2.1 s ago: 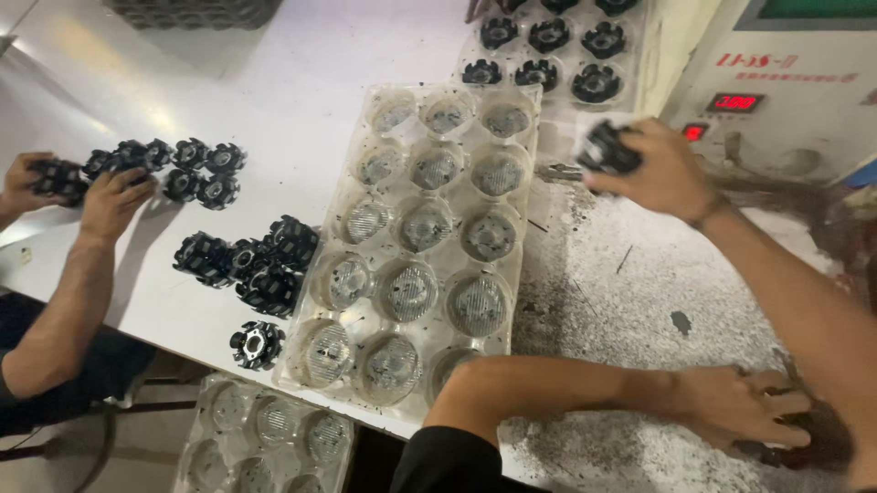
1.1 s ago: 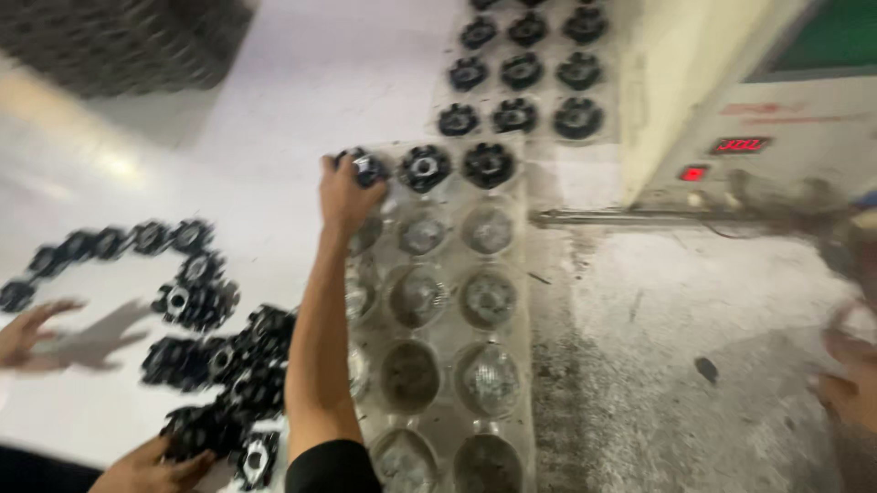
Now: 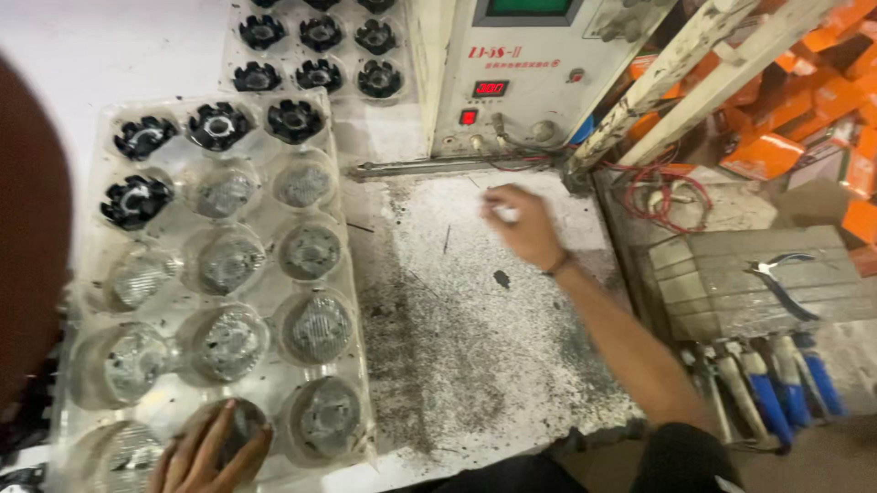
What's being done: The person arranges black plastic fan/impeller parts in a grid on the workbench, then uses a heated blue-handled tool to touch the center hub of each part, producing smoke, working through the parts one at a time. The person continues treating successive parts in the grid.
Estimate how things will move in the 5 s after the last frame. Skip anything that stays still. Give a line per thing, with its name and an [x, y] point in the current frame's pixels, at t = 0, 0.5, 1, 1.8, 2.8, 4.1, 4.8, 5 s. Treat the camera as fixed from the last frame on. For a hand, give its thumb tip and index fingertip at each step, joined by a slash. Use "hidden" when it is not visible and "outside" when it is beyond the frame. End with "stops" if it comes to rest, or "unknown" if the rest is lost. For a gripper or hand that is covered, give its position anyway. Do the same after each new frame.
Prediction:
clear plastic tray: [219, 288] [229, 282] [227, 294] [230, 289] [229, 291] [271, 102] stops
black impeller part: [293, 119] [293, 119] [293, 119] [298, 121] [296, 122] hidden hidden outside
left hand: [248, 455]/[257, 413] [248, 482]/[262, 406] [265, 485]/[266, 417] [258, 473]/[241, 417] [247, 485]/[219, 413] [150, 216]/[45, 136] [38, 282]/outside outside
right hand: [484, 210]/[485, 196] [343, 104]/[384, 74] [364, 49]/[372, 19] [329, 212]/[352, 175] [335, 241]/[353, 200] [352, 204]/[359, 187] [307, 293]/[301, 244] [366, 276]/[363, 234]

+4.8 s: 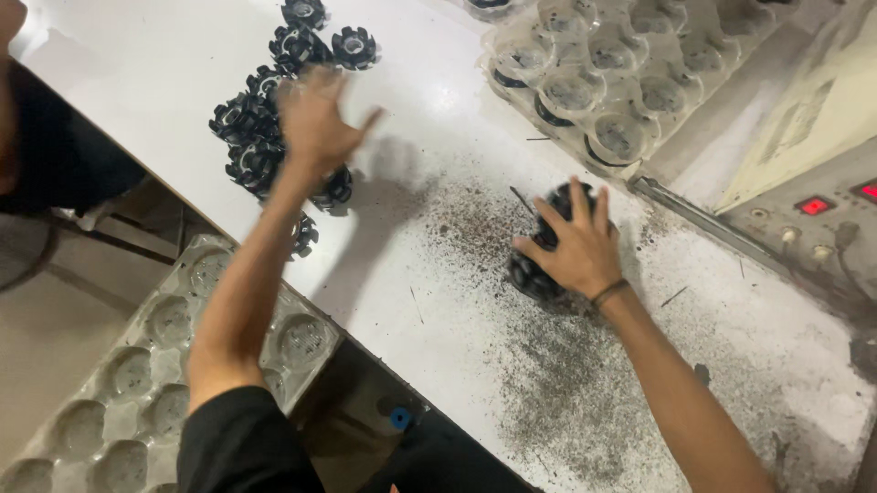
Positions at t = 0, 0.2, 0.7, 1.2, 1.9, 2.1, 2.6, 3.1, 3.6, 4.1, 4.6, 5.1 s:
black impeller part: hidden hidden [625, 240] [717, 332] [734, 362] [736, 361] [820, 336] stops
black impeller part: [299, 236] [299, 236] [299, 236] [308, 257] [696, 462] [743, 466] [794, 392] [800, 384] [818, 393] stops
black impeller part: hidden hidden hidden [627, 254] [627, 254] [627, 254] [627, 254] [646, 255] [778, 464] [789, 440] [788, 442] [807, 446]
black impeller part: hidden hidden hidden hidden hidden hidden hidden hidden [614, 260] [622, 266] outside outside
left hand: [393, 110]/[355, 66] [304, 110]/[264, 67] [420, 166]/[399, 126] [336, 252]/[299, 210] [687, 439]/[679, 408] [710, 383]/[733, 363] [808, 361]/[834, 344] [638, 287]/[630, 255] [764, 408]/[800, 383] [611, 286]/[612, 265] [736, 458]/[753, 432] [597, 325]/[592, 285]
right hand: [519, 246]/[540, 205] [575, 269]/[597, 234] [600, 239]/[625, 212] [677, 323]/[726, 308] [710, 450]/[722, 414] [677, 459]/[713, 442] [741, 399]/[768, 401] [749, 399]/[785, 391] [723, 463]/[758, 455] [727, 448]/[759, 444] outside outside

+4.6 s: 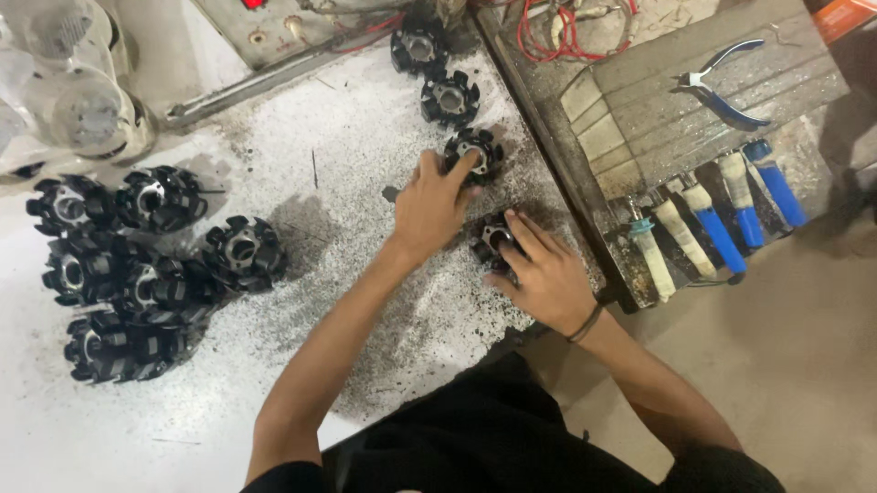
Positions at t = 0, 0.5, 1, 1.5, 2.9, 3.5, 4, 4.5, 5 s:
black impeller part: [504, 240] [495, 218] stops
black impeller part: [244, 251] [241, 243] [518, 295] [523, 279] stops
black impeller part: hidden hidden [249, 257] [249, 257] [358, 105] [360, 67] stops
black impeller part: hidden hidden hidden hidden [382, 219] [377, 121] stops
black impeller part: [158, 199] [158, 199] [158, 199] [158, 199] [158, 199] [158, 199] [249, 178] [407, 183] [408, 181]
black impeller part: hidden hidden hidden hidden hidden hidden [185, 183] [211, 179] [450, 268]
left hand: [477, 196]/[468, 165] [296, 249]/[244, 234] [507, 310]/[505, 274] [369, 250]/[318, 213] [364, 149]/[357, 126] [356, 91]/[338, 44] [296, 185]/[264, 173] [262, 183]/[224, 173] [427, 226]/[419, 196]
right hand: [493, 279]/[506, 243] [490, 257]/[507, 218] [516, 296]/[517, 269] [511, 309]/[530, 269] [394, 231]/[393, 190] [376, 169]/[392, 135] [393, 149]/[399, 120] [417, 220]/[427, 190] [450, 284]/[453, 240]

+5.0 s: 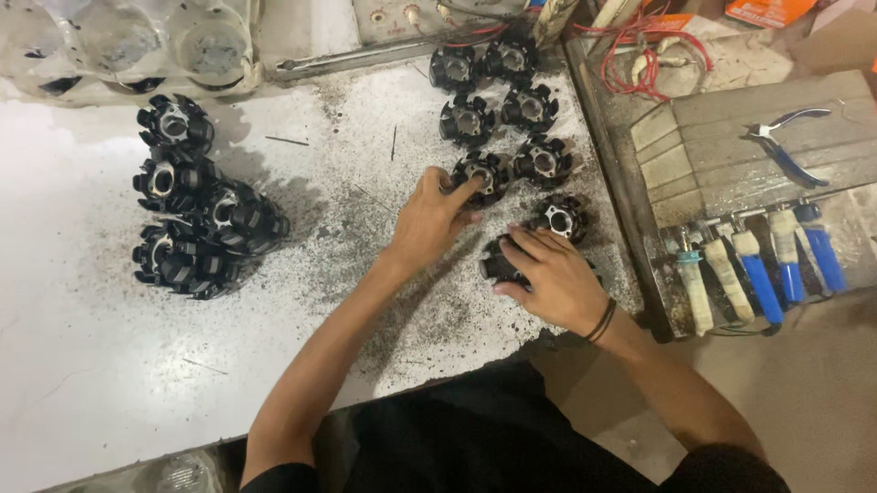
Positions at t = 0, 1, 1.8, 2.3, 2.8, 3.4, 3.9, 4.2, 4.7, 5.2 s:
black impeller part: [507, 260] [493, 234] stops
black impeller part: [236, 216] [485, 307] [501, 297] [510, 291] stops
black impeller part: hidden [253, 220] [263, 201] [395, 157] [395, 86] [394, 74] stops
black impeller part: hidden hidden hidden [283, 202] [410, 152] [408, 130] stops
black impeller part: [170, 182] [170, 182] [170, 182] [170, 182] [170, 182] [180, 179] [396, 199] [416, 187] stops
black impeller part: hidden hidden hidden hidden hidden hidden [214, 178] [248, 180] [416, 264] [431, 246]
black impeller part: hidden hidden hidden hidden hidden hidden hidden hidden [297, 207] [435, 324]
left hand: [483, 224]/[481, 196] [471, 342]/[476, 308] [304, 201]/[276, 199] [333, 218]/[295, 195] [411, 109]/[399, 75] [224, 159]/[178, 172] [330, 202]/[355, 163] [285, 196]/[253, 172] [407, 290]/[418, 260] [445, 362]/[432, 329]
right hand: [496, 281]/[506, 241] [507, 271]/[502, 242] [444, 272]/[455, 236] [390, 188]/[404, 162] [410, 192]/[427, 167] [410, 175]/[429, 134] [421, 223]/[410, 194] [413, 219]/[428, 189] [426, 230]/[427, 202] [448, 280]/[446, 249]

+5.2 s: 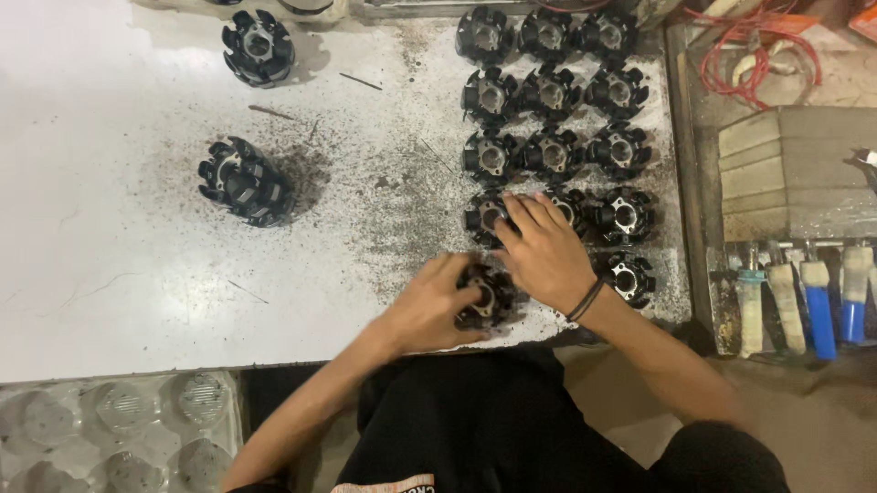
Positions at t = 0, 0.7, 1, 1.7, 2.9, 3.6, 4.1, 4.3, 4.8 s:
black impeller part: [482, 296] [499, 284] stops
black impeller part: [236, 174] [240, 162] [399, 193] [423, 38] stops
black impeller part: hidden hidden [249, 181] [420, 144] [427, 99] stops
black impeller part: [258, 48] [258, 48] [258, 48] [258, 48] [425, 189] [427, 166] stops
black impeller part: hidden hidden hidden hidden [295, 106] [299, 110] [439, 252] [434, 230] [432, 226]
black impeller part: hidden hidden hidden [250, 191] [250, 191] [250, 191] [250, 191] [280, 197] [436, 301]
left hand: [480, 336]/[473, 301] [270, 166]/[231, 162] [387, 214]/[387, 187] [419, 156]/[434, 116] [400, 222]/[423, 194] [344, 127]/[310, 105] [339, 200]/[313, 174] [325, 218]/[297, 200] [414, 266]/[424, 228]
right hand: [497, 256]/[501, 224] [489, 286]/[499, 247] [412, 235]/[412, 188] [436, 162]/[438, 135] [444, 154]/[439, 128] [426, 207]/[438, 173] [435, 285]/[442, 237] [426, 265]/[440, 222] [443, 340]/[442, 302]

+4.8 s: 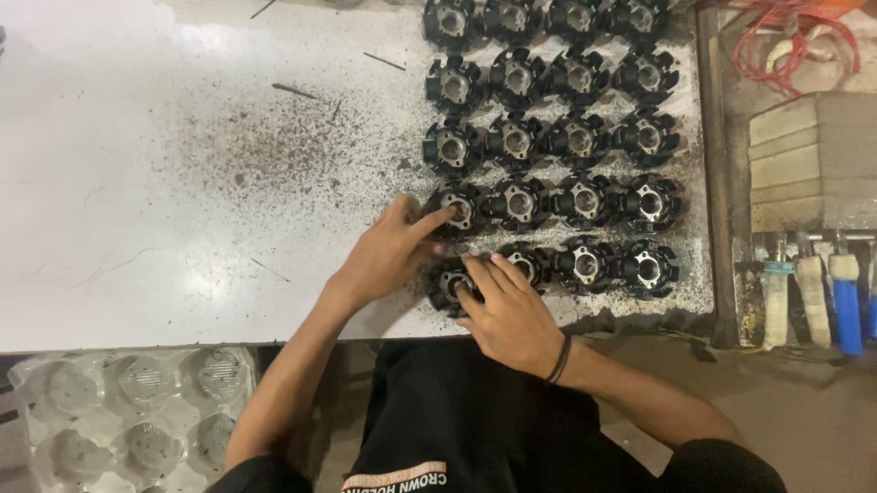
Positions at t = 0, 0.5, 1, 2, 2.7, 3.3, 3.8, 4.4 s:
black impeller part: outside outside outside [229, 71] [386, 34] [392, 23] stops
black impeller part: hidden outside outside [190, 119] [249, 107] [386, 94] [386, 92] [387, 79]
black impeller part: hidden hidden hidden hidden hidden [268, 107] [268, 107] [394, 159]
black impeller part: hidden hidden hidden [158, 87] [246, 110] stops
black impeller part: hidden hidden outside outside [175, 108] stops
left hand: [434, 251]/[444, 213] [292, 133]/[259, 84] [33, 79]/outside outside [314, 155]/[262, 80] [383, 83]/[395, 37] [407, 36]/[398, 19] [400, 177]/[361, 120]
right hand: [461, 326]/[461, 288] [446, 296]/[460, 249] [419, 227]/[411, 185] [260, 172]/[215, 81] [384, 79]/[384, 49] [398, 141]/[410, 119] [386, 135]/[405, 112] [401, 125]/[409, 95]

